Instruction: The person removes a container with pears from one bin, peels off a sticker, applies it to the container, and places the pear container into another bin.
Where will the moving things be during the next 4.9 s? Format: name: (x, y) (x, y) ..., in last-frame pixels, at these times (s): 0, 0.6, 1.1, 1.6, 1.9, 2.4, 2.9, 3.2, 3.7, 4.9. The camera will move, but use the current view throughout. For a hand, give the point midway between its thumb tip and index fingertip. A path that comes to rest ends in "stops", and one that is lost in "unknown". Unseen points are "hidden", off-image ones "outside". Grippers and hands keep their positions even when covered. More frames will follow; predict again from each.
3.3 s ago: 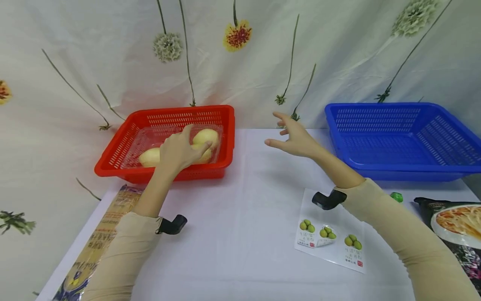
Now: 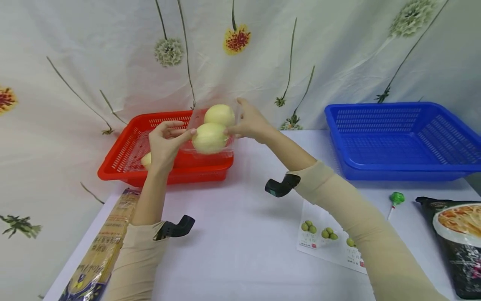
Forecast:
clear container with two pears: (214, 130) (256, 134) (282, 151) (280, 161) (278, 166) stops
left hand: (180, 127) (222, 132) (251, 149) (253, 161) (252, 166) (251, 169) (249, 184) (250, 181) (247, 170) (251, 158)
right hand: (220, 115) (266, 124) (291, 141) (288, 156) (287, 161) (285, 157) (278, 141) (276, 142) (285, 144) (296, 165)

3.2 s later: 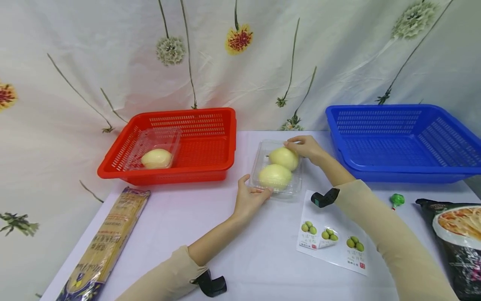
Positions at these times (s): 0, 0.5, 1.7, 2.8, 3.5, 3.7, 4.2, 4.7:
pear label sticker: (329, 238) (329, 238) (329, 238) (329, 238) (327, 238) (326, 238) (327, 226) (327, 190)
left hand: (250, 182) (248, 171) (251, 158) (303, 225) (302, 245) (302, 245) unknown
right hand: (277, 143) (286, 145) (297, 165) (324, 233) (326, 243) (325, 240) (326, 221) (328, 192)

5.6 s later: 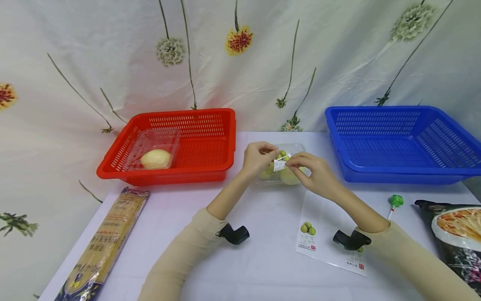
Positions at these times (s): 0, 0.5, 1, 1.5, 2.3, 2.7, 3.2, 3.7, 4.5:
left hand: (269, 151) (266, 147) (265, 148) (265, 149) (266, 154) (267, 154) (267, 156) (266, 154) (253, 145)
right hand: (279, 167) (273, 163) (275, 164) (275, 165) (275, 160) (272, 159) (279, 165) (286, 165) (291, 185)

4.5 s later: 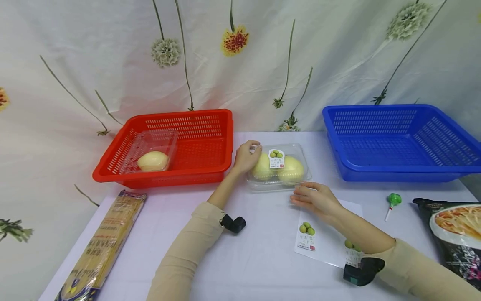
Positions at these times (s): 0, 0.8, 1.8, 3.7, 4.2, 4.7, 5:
clear container with two pears: (277, 167) (286, 165) (319, 129) (370, 142) (367, 147) stops
pear label sticker: (277, 159) (284, 156) (321, 115) (369, 126) (369, 138) (366, 141) (366, 141)
left hand: (251, 145) (256, 158) (287, 127) (349, 133) (355, 135) (349, 140) (315, 145)
right hand: (290, 185) (296, 158) (334, 117) (376, 130) unknown

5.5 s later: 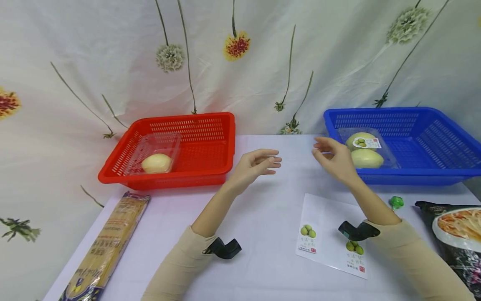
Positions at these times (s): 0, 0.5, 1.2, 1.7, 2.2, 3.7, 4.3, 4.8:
clear container with one pear: (157, 154) (157, 154) (157, 154) (157, 154) (156, 154) (177, 139) (194, 129) (219, 124)
left hand: (268, 157) (217, 154) (152, 148) (125, 148) (134, 155) (156, 146) (165, 131) (189, 127)
right hand: (304, 145) (256, 158) (211, 147) (186, 147) (174, 157) (187, 145) (206, 134) (234, 130)

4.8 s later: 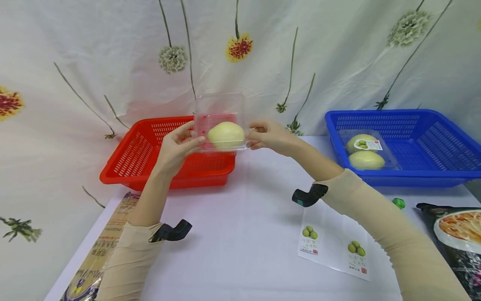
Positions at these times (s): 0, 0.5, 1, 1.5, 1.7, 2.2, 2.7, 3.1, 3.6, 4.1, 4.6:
clear container with one pear: (222, 125) (249, 129) (273, 140) (280, 155) (280, 159) (279, 164) (279, 165) (279, 165) (278, 164) (279, 158) (279, 160)
left hand: (192, 128) (218, 131) (242, 145) (254, 165) (253, 171) (254, 172) (248, 176) (259, 179) (251, 174) (246, 156) (244, 154)
right hand: (236, 132) (265, 134) (287, 145) (293, 161) (294, 165) (291, 171) (291, 145) (283, 140) (290, 141) (299, 158) (298, 163)

